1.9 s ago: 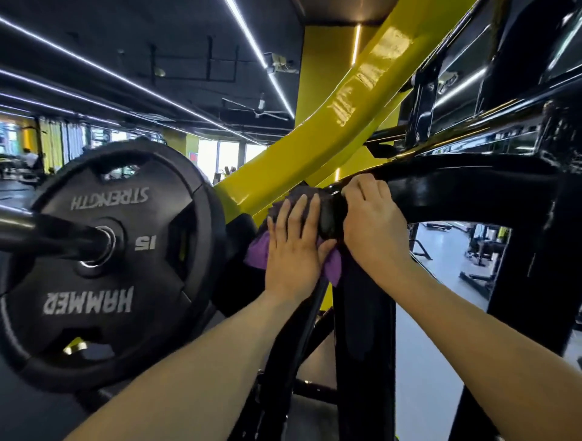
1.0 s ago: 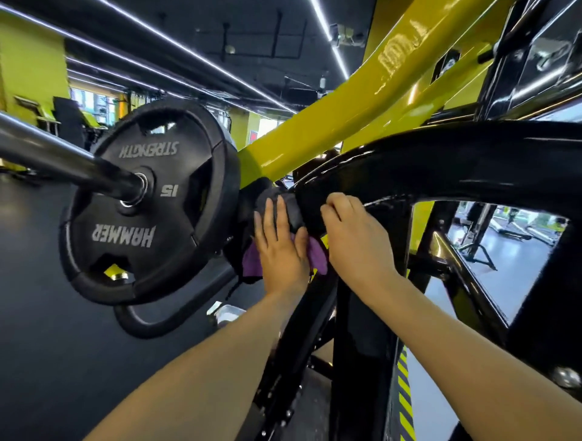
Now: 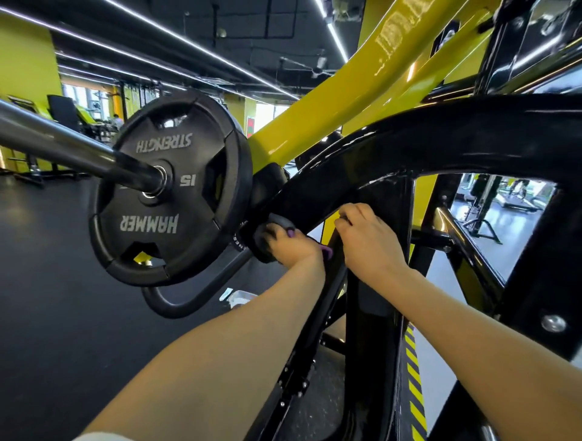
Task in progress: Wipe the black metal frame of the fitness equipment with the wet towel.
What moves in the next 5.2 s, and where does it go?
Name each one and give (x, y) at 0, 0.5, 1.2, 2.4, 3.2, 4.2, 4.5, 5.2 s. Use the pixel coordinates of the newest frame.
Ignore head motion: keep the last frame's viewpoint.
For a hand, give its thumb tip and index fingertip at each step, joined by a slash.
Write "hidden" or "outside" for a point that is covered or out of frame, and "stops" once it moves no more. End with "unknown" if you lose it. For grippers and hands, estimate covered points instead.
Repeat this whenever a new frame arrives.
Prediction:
purple and gray towel: (280, 236) (287, 218) (254, 250) outside outside outside outside outside
left hand: (288, 230)/(270, 228) (287, 219)/(285, 196) (260, 264)/(271, 250) unknown
right hand: (350, 245)/(341, 226) (338, 242)/(329, 233) (336, 259)/(329, 253) unknown

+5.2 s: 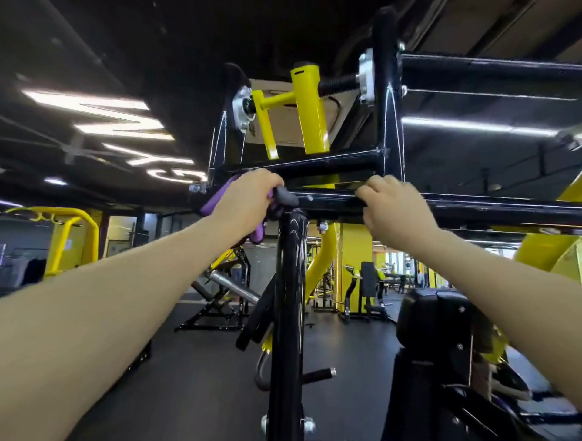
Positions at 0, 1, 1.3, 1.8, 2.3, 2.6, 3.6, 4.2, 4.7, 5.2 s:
purple and gray towel: (259, 207) (303, 212) (361, 213) (375, 214) (383, 218) (353, 216) (445, 218) (450, 218) (463, 219) (504, 216)
left hand: (269, 200)/(283, 193) (311, 195)/(324, 192) (369, 200)/(378, 191) (377, 206)/(392, 194) (386, 211)/(404, 202) (354, 216)/(374, 207) (453, 213)/(464, 198) (472, 209)/(462, 195) (485, 214)/(474, 200) (523, 208)/(505, 197)
right hand: (369, 204)/(362, 194) (386, 212)/(375, 187) (423, 204)/(418, 189) (427, 213)/(418, 193) (432, 211)/(418, 192) (438, 210)/(419, 190) (522, 213)/(504, 190) (526, 217)/(506, 188) (531, 223)/(507, 190) outside/(577, 192)

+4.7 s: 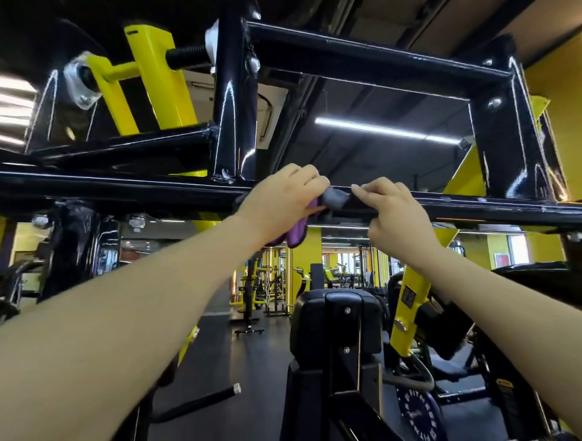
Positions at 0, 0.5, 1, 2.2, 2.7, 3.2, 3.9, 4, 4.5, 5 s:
purple and gray towel: (305, 211) (351, 207) (351, 212) (460, 215) (472, 214) (458, 209) (455, 210) (467, 210) (468, 213) (527, 214)
left hand: (322, 203)/(319, 189) (367, 197)/(354, 186) (368, 198)/(357, 183) (476, 205)/(455, 195) (486, 198)/(469, 189) (473, 198)/(452, 187) (469, 197)/(455, 187) (473, 197)/(466, 184) (480, 202)/(466, 192) (544, 210)/(527, 201)
right hand: (375, 214)/(355, 178) (438, 206)/(424, 181) (452, 214)/(439, 200) (511, 215)/(500, 194) (513, 222)/(501, 208) (511, 222)/(501, 198) (518, 226)/(501, 194) (519, 225)/(502, 192) (524, 221)/(507, 191) (573, 224)/(563, 205)

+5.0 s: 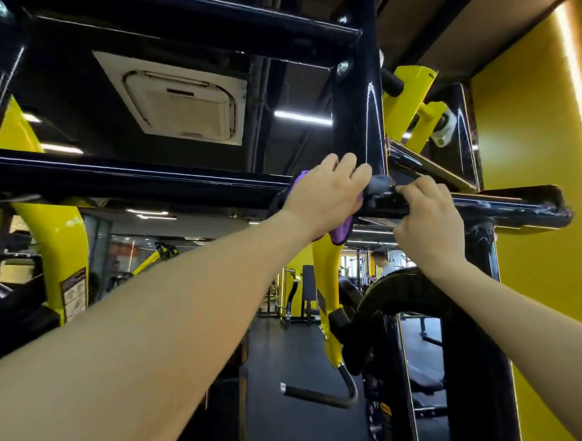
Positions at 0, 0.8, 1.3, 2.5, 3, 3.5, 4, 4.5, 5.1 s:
purple and gray towel: (344, 202) (337, 212) (426, 212) (461, 207) (459, 212) (446, 214) (450, 214) (504, 222) (521, 219)
left hand: (356, 195)/(349, 185) (348, 211)/(361, 196) (430, 212)/(441, 193) (483, 194)/(476, 180) (490, 199)/(476, 185) (474, 202)/(467, 187) (480, 200)/(476, 184) (526, 205)/(530, 188) (536, 209)/(535, 193)
right hand: (408, 216)/(402, 192) (427, 212)/(413, 180) (470, 224)/(445, 187) (529, 225)/(513, 194) (527, 231)/(512, 195) (528, 229)/(512, 193) (547, 231)/(513, 197) (573, 230)/(537, 210) outside/(562, 217)

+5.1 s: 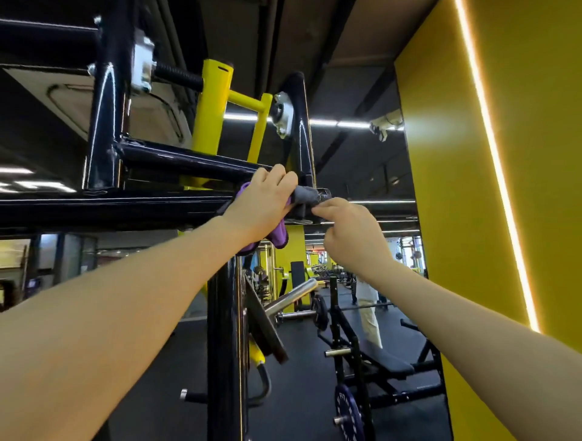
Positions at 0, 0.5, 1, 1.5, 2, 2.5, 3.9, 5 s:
purple and gray towel: (282, 209) (283, 250) (215, 227) (222, 186) (313, 225) (295, 231) (144, 421) outside
left hand: (292, 197)/(294, 181) (289, 211)/(281, 206) (166, 185)/(221, 204) (153, 210)/(165, 189) (206, 233)/(220, 210) (220, 246)/(232, 222) outside outside
right hand: (331, 225)/(311, 204) (331, 242)/(311, 222) (215, 225)/(206, 183) (248, 219)/(210, 195) (311, 243)/(297, 223) (308, 243)/(294, 211) outside/(149, 395) outside

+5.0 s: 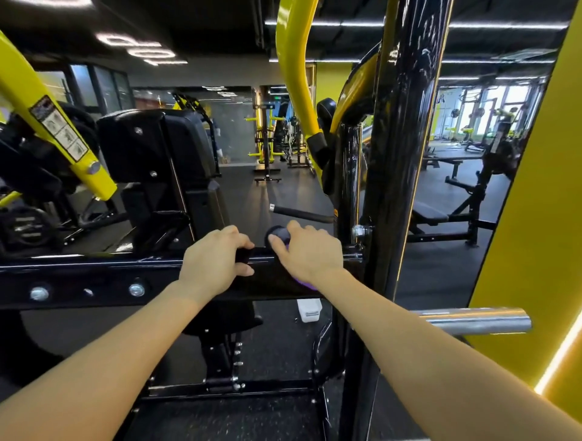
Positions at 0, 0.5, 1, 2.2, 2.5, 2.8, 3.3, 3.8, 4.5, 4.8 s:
purple and gray towel: (282, 242) (310, 249) (140, 255) (141, 260) (167, 241) (131, 272) (132, 288) (153, 288) (83, 292) (45, 286)
left hand: (255, 264)/(256, 238) (254, 264)/(260, 237) (112, 276)/(125, 241) (111, 272)/(123, 238) (112, 270)/(124, 235) (103, 265)/(114, 243) (140, 260)/(136, 260) (147, 251)/(147, 260) (85, 259)/(85, 262) (29, 244)/(39, 256)
right hand: (273, 234)/(293, 230) (306, 251)/(315, 227) (122, 251)/(152, 244) (122, 250)/(158, 242) (159, 237)/(184, 247) (103, 252)/(137, 237) (175, 246)/(178, 239) (156, 245)/(163, 250) (161, 254)/(162, 248) (101, 251)/(108, 240)

